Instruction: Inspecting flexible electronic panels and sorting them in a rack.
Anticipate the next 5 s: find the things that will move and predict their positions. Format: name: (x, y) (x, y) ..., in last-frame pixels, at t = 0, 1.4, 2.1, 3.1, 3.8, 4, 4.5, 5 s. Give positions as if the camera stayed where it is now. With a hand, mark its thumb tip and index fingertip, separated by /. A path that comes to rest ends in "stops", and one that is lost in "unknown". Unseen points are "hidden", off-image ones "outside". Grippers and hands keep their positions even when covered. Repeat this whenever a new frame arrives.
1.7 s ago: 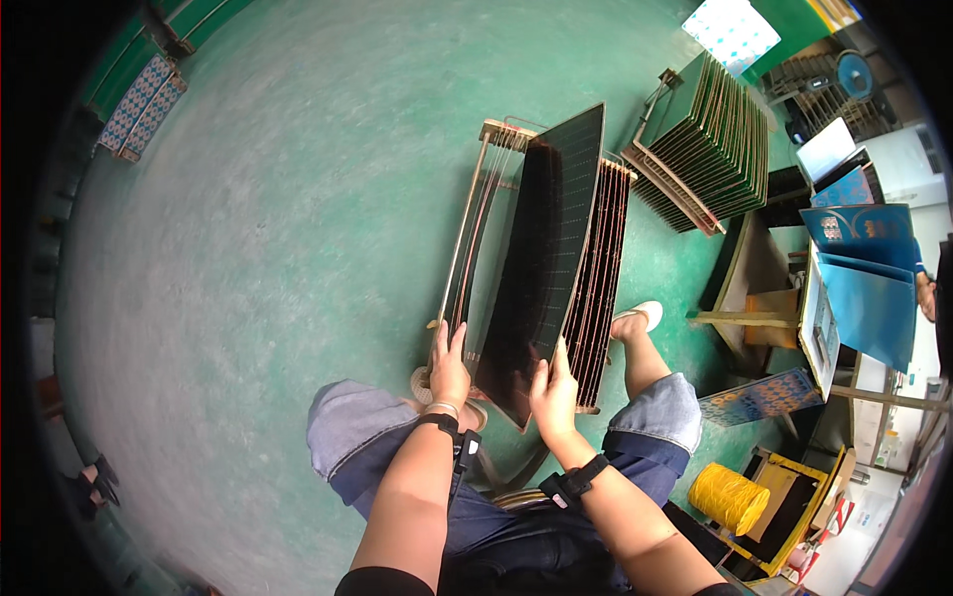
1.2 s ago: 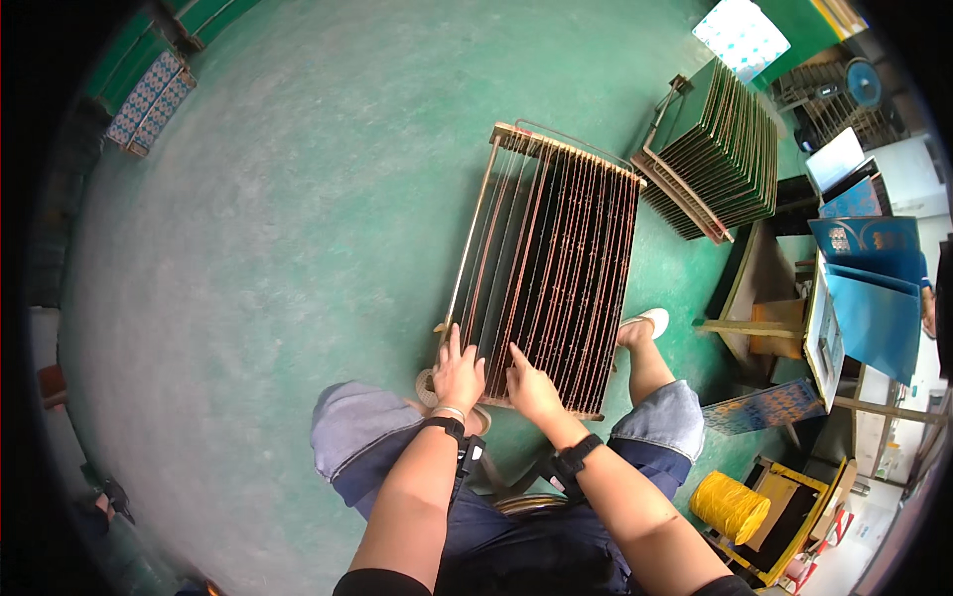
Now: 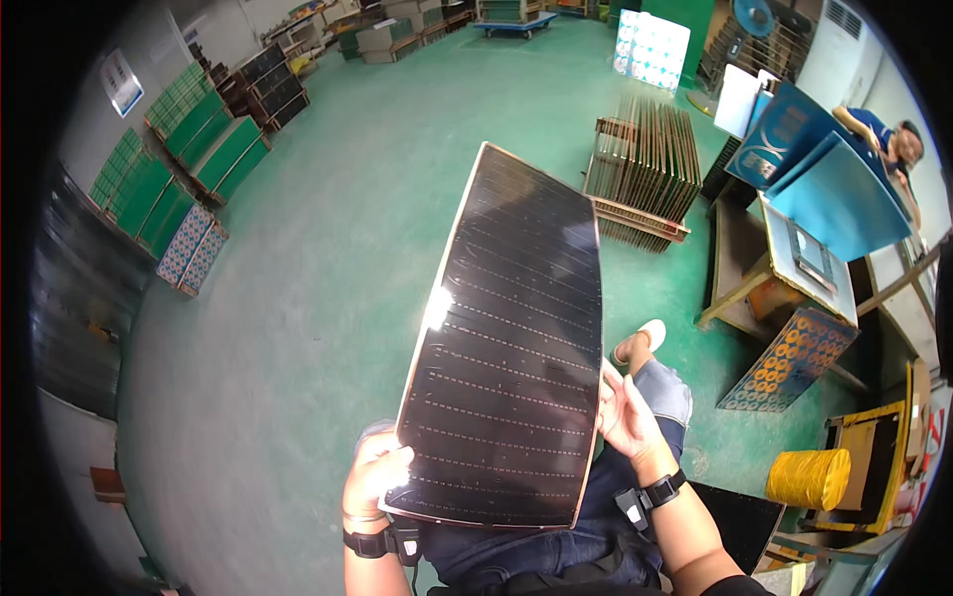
black flexible circuit panel: (514, 340) (612, 394) (604, 393) (551, 409) (510, 269) (523, 260) (523, 260) (532, 313)
left hand: (408, 450)/(420, 444) (348, 433)/(357, 429) (328, 431)/(336, 422) (320, 399)/(343, 370) (438, 395)/(434, 355) (447, 397)/(445, 354) (449, 393)/(444, 349) (425, 381)/(432, 353)
right hand: (629, 377)/(593, 359) (825, 413)/(811, 377) (809, 422)/(794, 392) (780, 427)/(758, 415) (669, 451)/(661, 426) (658, 456)/(647, 439) (649, 462)/(637, 447) (614, 494)/(600, 485)

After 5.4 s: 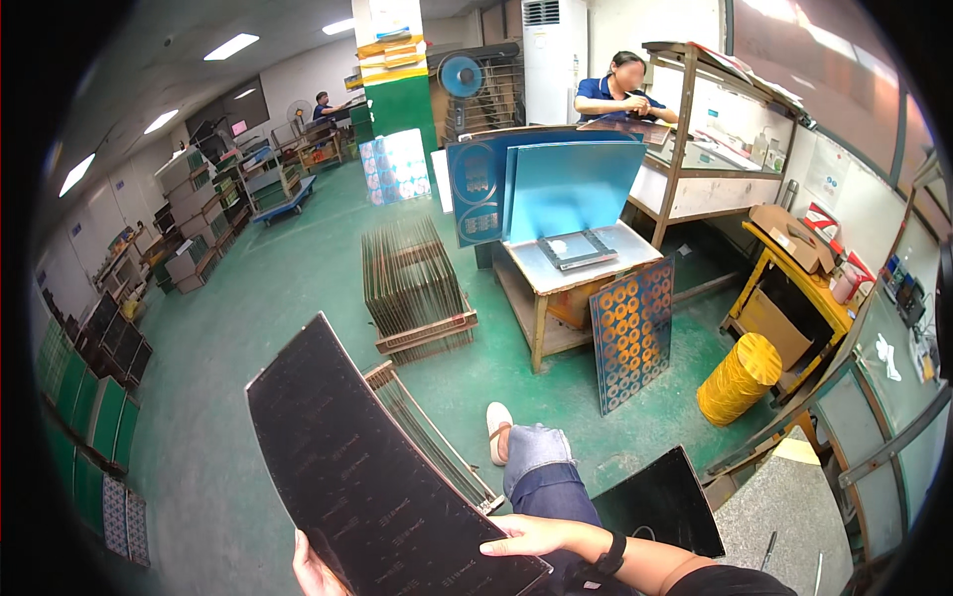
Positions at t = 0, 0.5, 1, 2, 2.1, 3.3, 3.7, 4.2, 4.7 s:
black flexible circuit panel: (372, 477) (424, 479) (469, 442) (372, 452) (376, 459) (379, 478) (379, 478) hidden hidden
black flexible circuit panel: hidden hidden hidden hidden hidden (358, 491) (363, 488) (351, 470) (343, 497)
left hand: (308, 530)/(315, 510) (335, 543)/(331, 526) (373, 551)/(373, 539) (378, 550)/(376, 544) (384, 547)/(382, 539) (396, 543)/(391, 539) (405, 532)/(403, 537) (398, 523)/(403, 524) (323, 570)/(341, 563)
right hand: (481, 548)/(469, 545) (493, 524)/(475, 514) (523, 491)/(512, 478) (401, 518)/(395, 496) (410, 526)/(401, 500) (473, 540)/(455, 531) (483, 535)/(473, 531) (503, 539)/(497, 538) (445, 465)/(432, 480)

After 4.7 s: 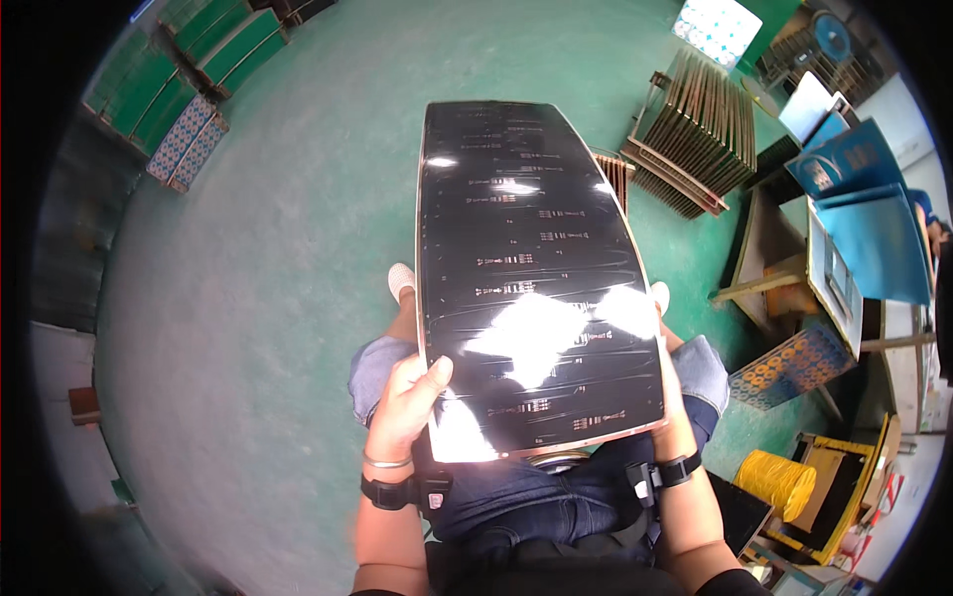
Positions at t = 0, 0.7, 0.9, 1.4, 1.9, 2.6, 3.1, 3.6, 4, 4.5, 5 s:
black flexible circuit panel: (529, 276) (575, 284) (590, 290) (642, 258) (619, 259) (623, 350) (593, 395) (610, 396) (620, 341) (611, 319) (602, 340)
left hand: (445, 361)/(467, 358) (463, 412)/(475, 412) (476, 441)/(484, 436) (366, 395)/(400, 370) (367, 397)/(377, 371) (292, 402)/(295, 387) (263, 433)/(267, 409) (334, 410)/(346, 355) (406, 399)/(417, 358) (390, 428)/(386, 376) (330, 408)/(331, 401)
right hand: (654, 337)/(623, 335) (690, 404)/(665, 379) (702, 399)/(677, 386) (727, 364)/(714, 326) (740, 362)/(732, 341) (807, 410)/(807, 377) (803, 387)/(809, 372) (804, 385)/(800, 360) (795, 384)/(785, 358) (791, 376)/(785, 352) (782, 395)/(789, 359)

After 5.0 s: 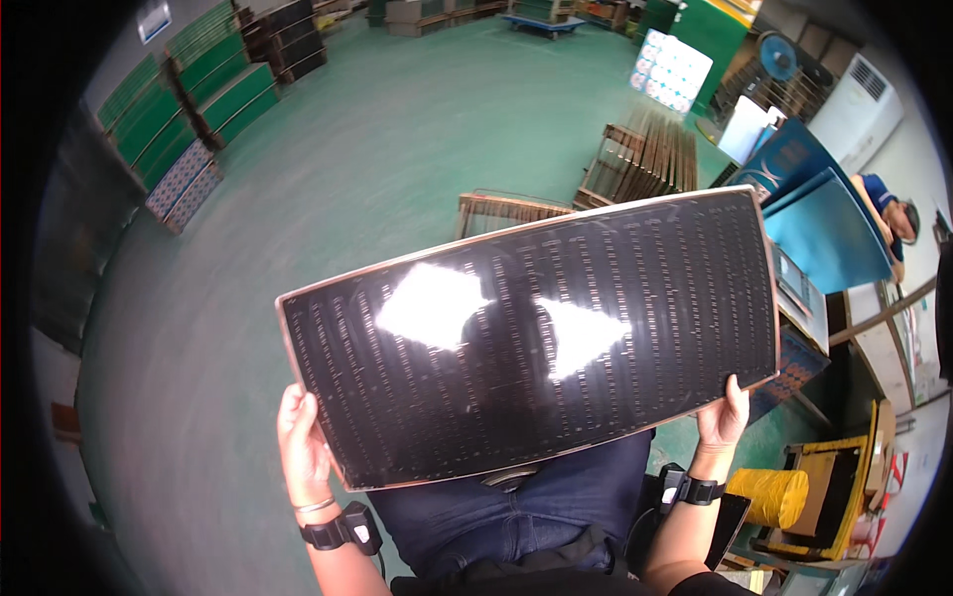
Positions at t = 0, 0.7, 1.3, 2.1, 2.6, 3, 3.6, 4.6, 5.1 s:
black flexible circuit panel: (543, 343) (558, 320) (541, 238) (501, 281) (499, 289) (491, 292) hidden hidden hidden
black flexible circuit panel: hidden hidden hidden hidden hidden (463, 292) (466, 272) (599, 280) (583, 326)
left hand: (308, 395)/(309, 390) (309, 394)/(312, 386) (447, 381)/(455, 376) (441, 371)/(448, 367) (448, 362)/(449, 357) (465, 362)/(459, 362) (430, 329)/(435, 336) (411, 376)/(422, 360) (308, 386)/(312, 382)
right hand: (733, 378)/(736, 347) (701, 367)/(703, 337) (536, 311)/(558, 279) (496, 315)/(508, 278) (481, 332)/(492, 304) (539, 398)/(535, 378) (545, 375)/(545, 359) (678, 356)/(666, 338) (769, 393)/(761, 365)

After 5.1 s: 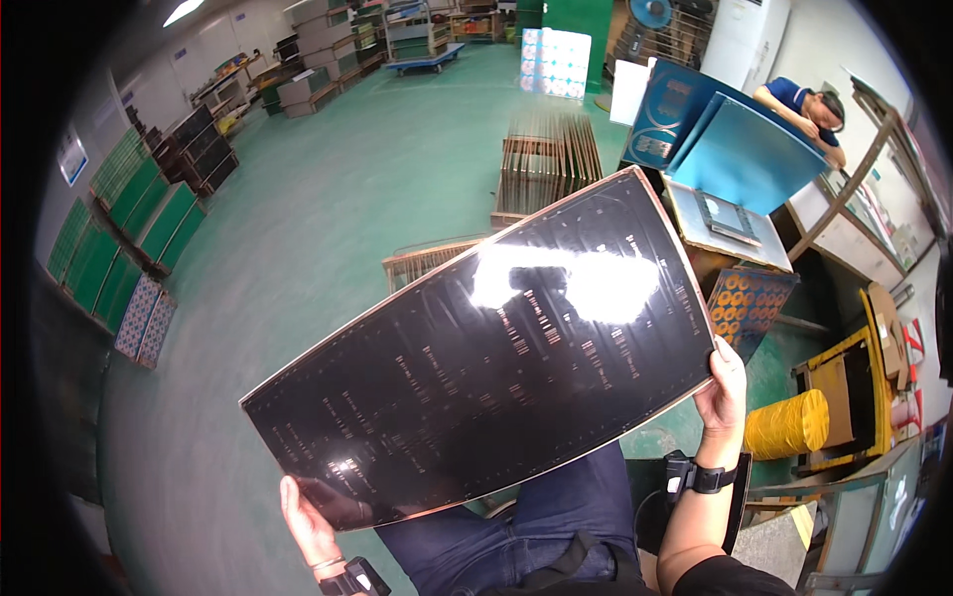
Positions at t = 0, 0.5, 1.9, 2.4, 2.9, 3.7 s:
black flexible circuit panel: (499, 358) (486, 374) (384, 323) (390, 272) (393, 258) (440, 286)
left hand: (290, 480)/(292, 476) (268, 486)/(268, 467) (356, 432)/(363, 401) (357, 441)/(359, 413) (348, 437)/(347, 406) (363, 435)/(382, 426)
right hand: (714, 355)/(698, 328) (705, 351)/(695, 335) (566, 401)/(559, 369) (569, 429)/(558, 419) (557, 430)/(553, 433) (566, 407)/(549, 396)

